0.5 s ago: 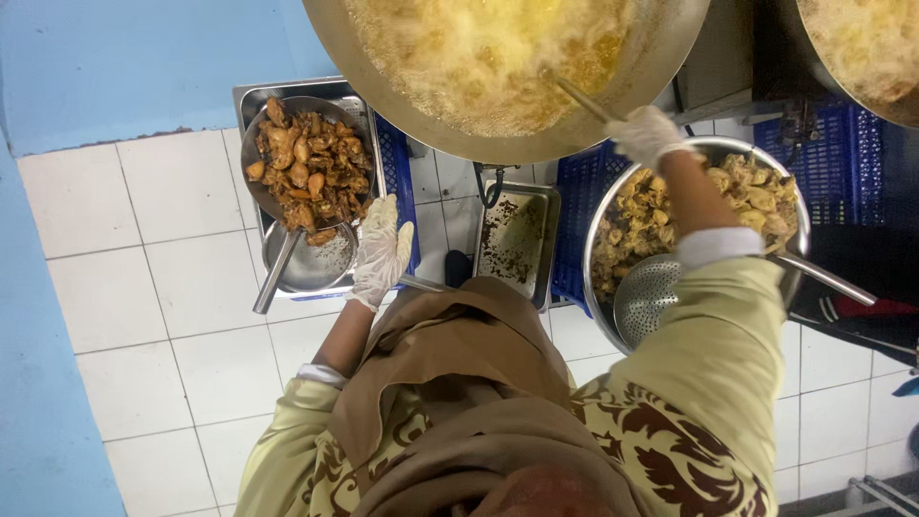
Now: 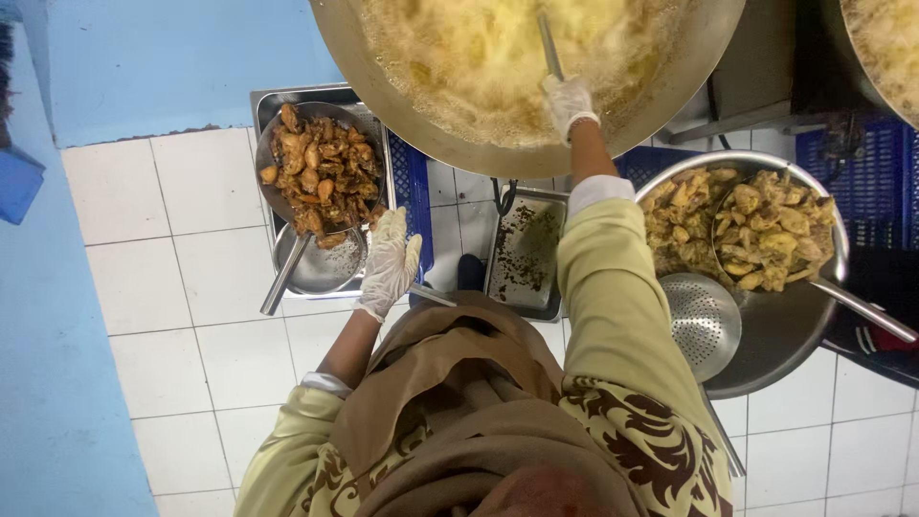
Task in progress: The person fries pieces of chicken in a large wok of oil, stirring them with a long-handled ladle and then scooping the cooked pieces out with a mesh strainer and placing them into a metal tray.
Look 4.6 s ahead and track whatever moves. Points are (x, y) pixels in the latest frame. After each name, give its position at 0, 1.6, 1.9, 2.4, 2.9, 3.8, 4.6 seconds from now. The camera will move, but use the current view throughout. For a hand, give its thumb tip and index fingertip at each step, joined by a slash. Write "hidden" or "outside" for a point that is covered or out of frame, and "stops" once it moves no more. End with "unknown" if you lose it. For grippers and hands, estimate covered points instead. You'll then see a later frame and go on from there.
long-handled metal ladle: (550, 47) (593, 152) (571, 170) (530, 240) (420, 277) (385, 261) hidden
left hand: (415, 238)/(397, 208) (433, 230)/(417, 195) (436, 253)/(420, 217) (385, 287)/(362, 255) (319, 317)/(298, 288) (353, 304)/(332, 266) (407, 378)/(393, 337)
right hand: (548, 90)/(545, 99) (563, 244)/(565, 248) (546, 246)/(555, 252) (525, 302)/(524, 315) (449, 314)/(451, 330) (391, 285)/(413, 246) (420, 375)/(455, 341)

